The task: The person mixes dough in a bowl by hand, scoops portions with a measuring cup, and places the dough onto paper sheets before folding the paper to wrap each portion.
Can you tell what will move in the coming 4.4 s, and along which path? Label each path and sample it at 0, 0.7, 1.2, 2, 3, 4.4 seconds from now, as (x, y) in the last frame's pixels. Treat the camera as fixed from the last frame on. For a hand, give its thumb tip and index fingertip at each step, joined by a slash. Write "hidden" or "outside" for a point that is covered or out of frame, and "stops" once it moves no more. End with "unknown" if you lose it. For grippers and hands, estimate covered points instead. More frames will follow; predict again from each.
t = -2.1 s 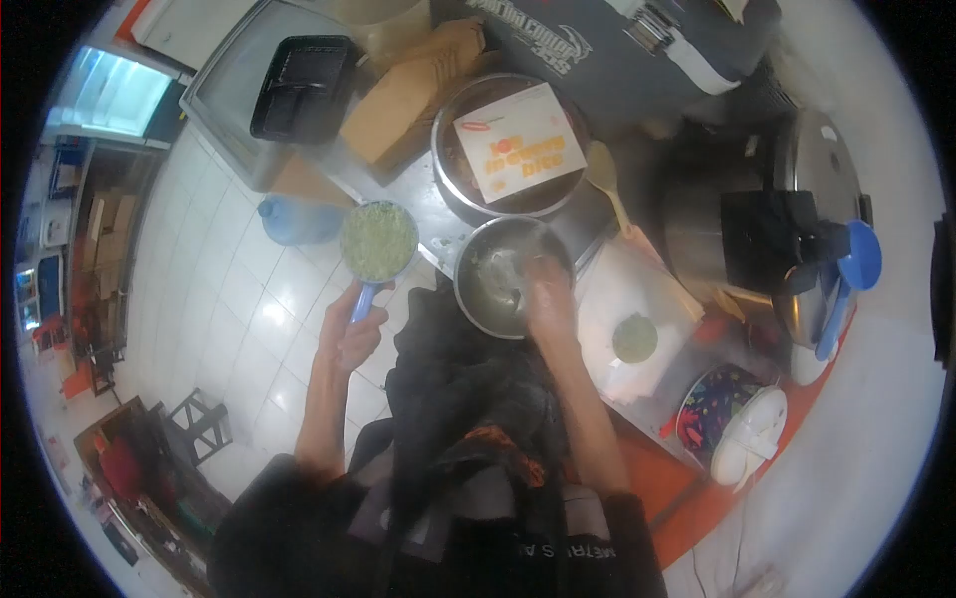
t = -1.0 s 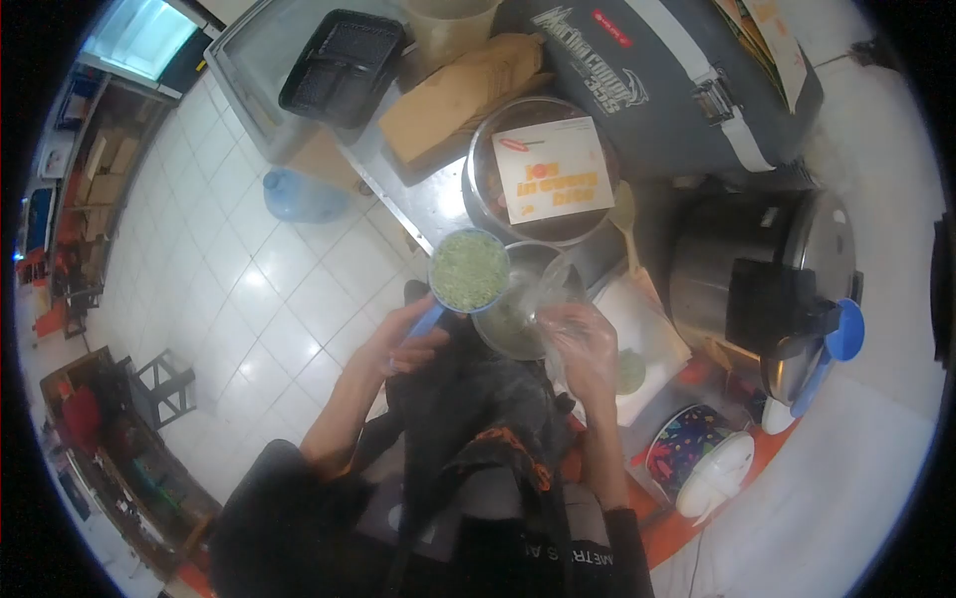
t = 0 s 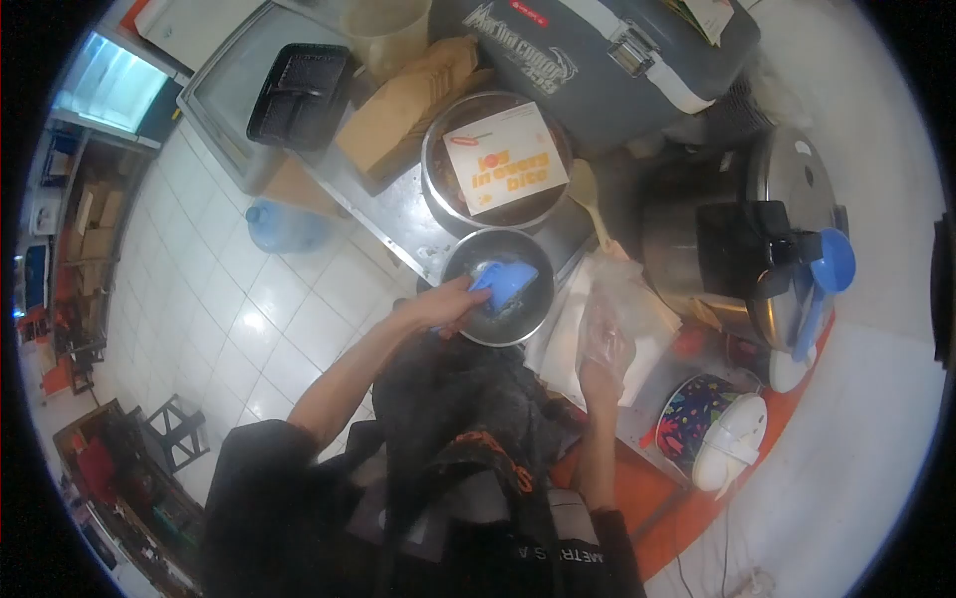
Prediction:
green dough portion: (494, 269) (520, 276) stops
left hand: (488, 291)/(479, 296) (521, 299)/(530, 268) (477, 334)/(501, 322) (500, 339)/(508, 324) (476, 344)/(498, 321) (591, 383)/(594, 373)
right hand: (593, 322)/(596, 306) (520, 333)/(523, 303) (502, 368)/(497, 332) (479, 351)/(473, 341) (571, 442)/(562, 417) (619, 409)/(630, 393)

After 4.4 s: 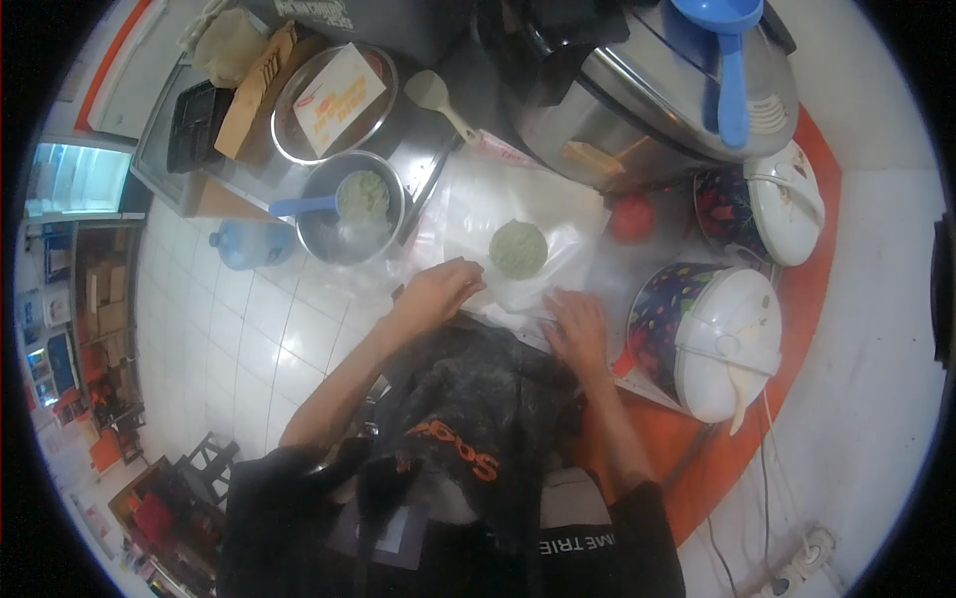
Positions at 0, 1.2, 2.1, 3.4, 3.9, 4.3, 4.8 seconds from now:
green dough portion: (518, 250) (505, 273) (504, 269) (498, 272) (503, 271) hidden hidden
white wrapping paper sheet: (518, 242) (506, 251) (503, 256) (501, 272) stops
left hand: (475, 289)/(475, 275) (437, 279)/(442, 278) (498, 323)/(518, 291) (490, 289)/(476, 279) stops
right hand: (547, 323)/(551, 299) (559, 302)/(560, 303) (520, 230)/(521, 215) (519, 282)/(517, 271) (518, 291)/(512, 281) (516, 295)/(512, 284) (510, 297)/(508, 286)

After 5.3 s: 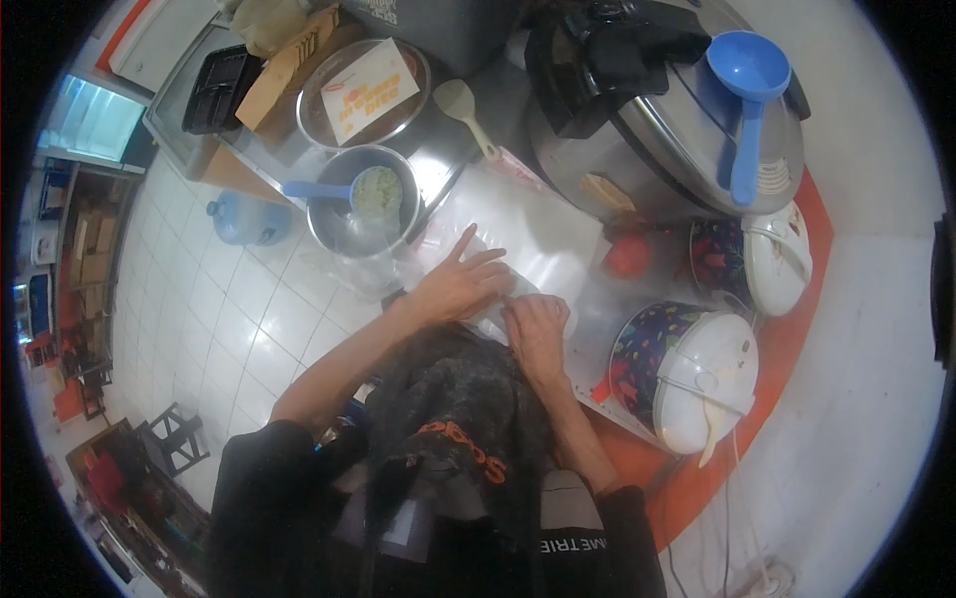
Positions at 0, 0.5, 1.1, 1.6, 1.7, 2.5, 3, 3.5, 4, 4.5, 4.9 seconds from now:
green dough portion: hidden hidden hidden hidden hidden (507, 298) (510, 299) (512, 284) (515, 268) (508, 261) (508, 261)
white wrapping paper sheet: (511, 290) (518, 299) (518, 303) (516, 300) (511, 297) (508, 298) (508, 298) (525, 280) (519, 271) (512, 270) (509, 269)
left hand: (498, 296)/(500, 286) (497, 300)/(506, 293) (491, 307)/(501, 301) (477, 314)/(496, 305) (478, 312)/(499, 303) (467, 301)/(486, 287) (474, 256)/(452, 237) (513, 269)/(519, 249) (448, 316)/(455, 302) (475, 302)/(467, 289) (432, 324)/(472, 295)
right hand: (507, 315)/(508, 298) (496, 342)/(500, 309) (498, 337)/(506, 312) (503, 345)/(520, 314) (508, 331)/(524, 294) (520, 344)/(525, 314) (550, 311)/(567, 310) (537, 316)/(577, 289) (580, 325)/(592, 303) (544, 347)/(542, 314) (546, 358)/(531, 326)

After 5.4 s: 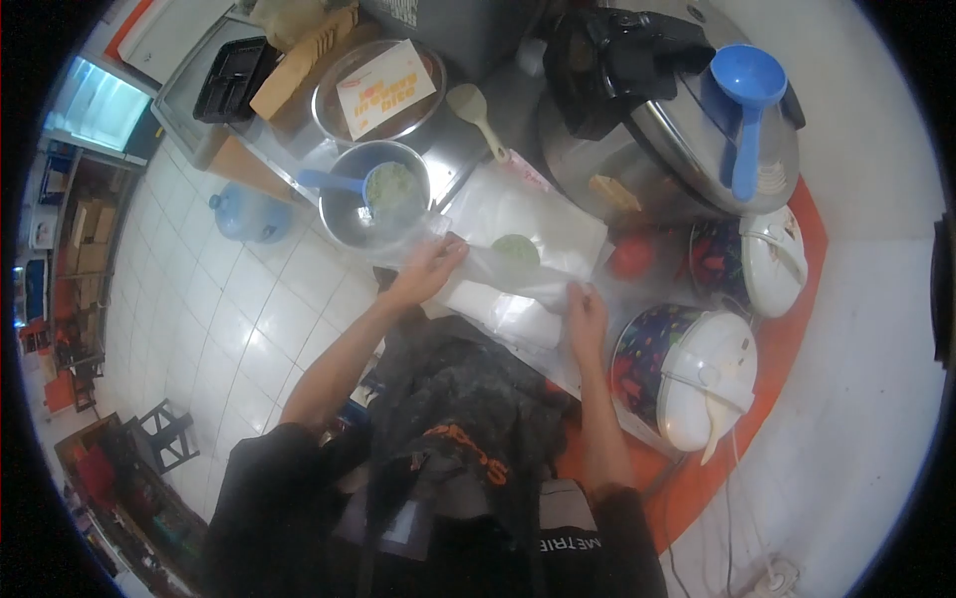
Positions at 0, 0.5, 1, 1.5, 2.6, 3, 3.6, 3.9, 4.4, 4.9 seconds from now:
white wrapping paper sheet: (520, 256) (523, 249) (514, 237) (508, 237) (524, 261) (531, 265) (535, 270) (533, 272) (513, 270) (518, 262)
left hand: (463, 255)/(466, 253) (478, 278)/(468, 256) (513, 299)/(526, 263) (507, 297)/(525, 270) (503, 269)/(517, 255) (499, 271)/(510, 260) (499, 273)/(509, 262) (496, 276)/(509, 266) (465, 281)/(488, 262) (490, 249)/(491, 225)
right hand: (565, 289)/(561, 284) (574, 266)/(568, 283) (542, 214)/(549, 190) (535, 212)/(537, 196) (528, 275)/(529, 259) (564, 274)/(557, 257) (579, 278)/(575, 261) (574, 269)/(598, 236) (537, 306)/(539, 274) (546, 284)/(551, 268)

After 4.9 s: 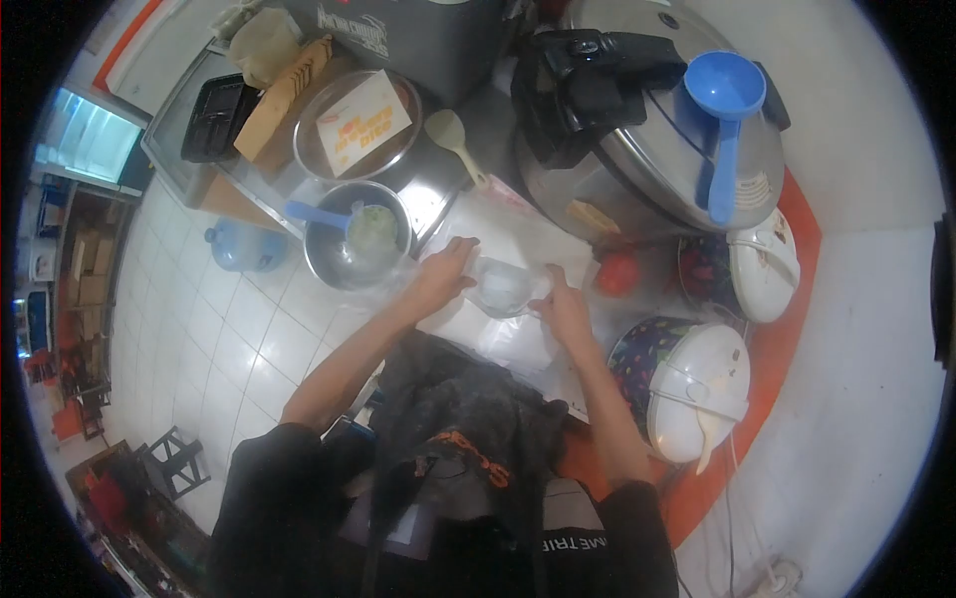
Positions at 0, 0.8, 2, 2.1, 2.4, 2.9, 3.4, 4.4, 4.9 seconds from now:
blue plastic measuring scoop: (354, 224) (354, 224) (354, 224) (354, 224) (354, 224) (354, 224) (354, 221) (378, 239) (496, 277)
green dough portion: (503, 289) (497, 269) (526, 315) (548, 338) (578, 353) stops
white wrapping paper sheet: (503, 289) (497, 269) (526, 315) (548, 338) (578, 353) stops
green dough portion: (373, 229) (373, 229) (373, 229) (373, 229) (373, 229) (373, 229) (373, 231) (382, 227) (482, 267)
clear plastic glove: (370, 280) (370, 280) (370, 280) (370, 280) (370, 280) (205, 212) (260, 192) (322, 240) (310, 242)
left hand: (474, 279)/(474, 255) (467, 274)/(463, 270) (504, 302)/(513, 299) (532, 330)/(537, 317) (454, 352)/(463, 291) (189, 229)/(186, 219) (234, 214)/(239, 204) (319, 244)/(312, 233) (315, 233)/(309, 231)
right hand: (532, 308)/(537, 292) (517, 293)/(525, 264) (536, 297)/(548, 291) (564, 323)/(572, 319) (575, 340)/(609, 337) (416, 291)/(429, 265) (297, 208)/(314, 201) (357, 252)/(357, 258) (487, 310)/(494, 296)

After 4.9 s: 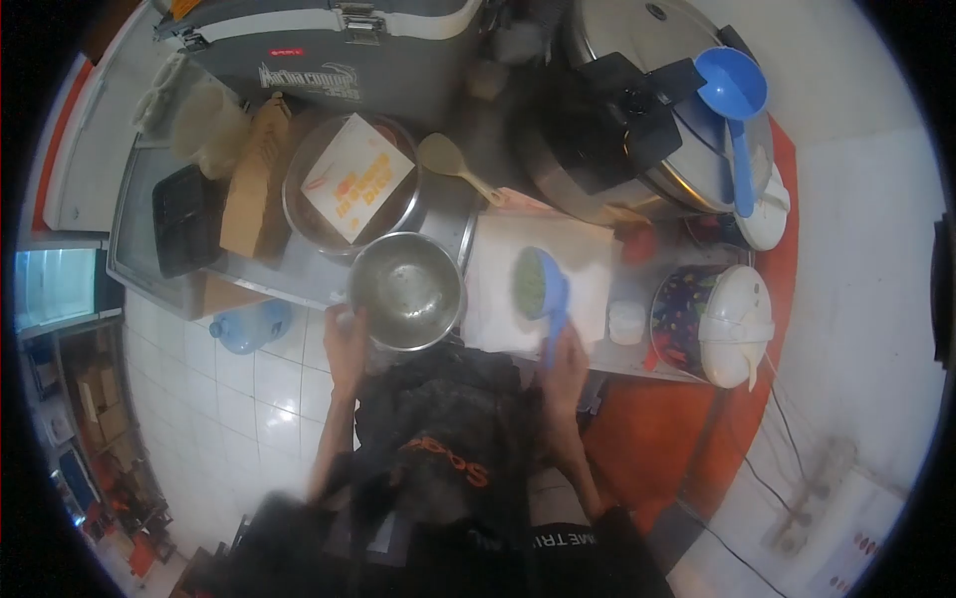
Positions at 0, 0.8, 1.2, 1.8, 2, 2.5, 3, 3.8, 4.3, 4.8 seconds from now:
blue plastic measuring scoop: (545, 289) (545, 289) (548, 292) (427, 295) (410, 290) (418, 293) stops
green dough portion: (529, 283) hidden hidden (545, 285) stops
white wrapping paper sheet: (515, 284) (515, 284) (515, 284) (515, 284) (515, 284) (515, 284) (515, 284) (538, 284) (546, 295) (543, 290)
clear plastic glove: (347, 314) (402, 285) (400, 291) (382, 298) stops
left hand: (360, 310)/(349, 308) (414, 307)/(411, 292) (404, 308)/(398, 279) (396, 307)/(373, 267) (368, 312)/(341, 281) (528, 352)/(540, 330) (532, 351)/(535, 331) (518, 353)/(506, 353) (525, 363)/(493, 346) (514, 305)/(507, 285)
right hand: (563, 329)/(559, 311) (552, 315)/(571, 287) (557, 318)/(572, 291) (457, 319)/(465, 286) (431, 318)/(440, 281) (579, 348)/(594, 315) (591, 345)/(588, 326) (596, 245)/(606, 236) (620, 285)/(622, 266) (613, 321)/(612, 320)

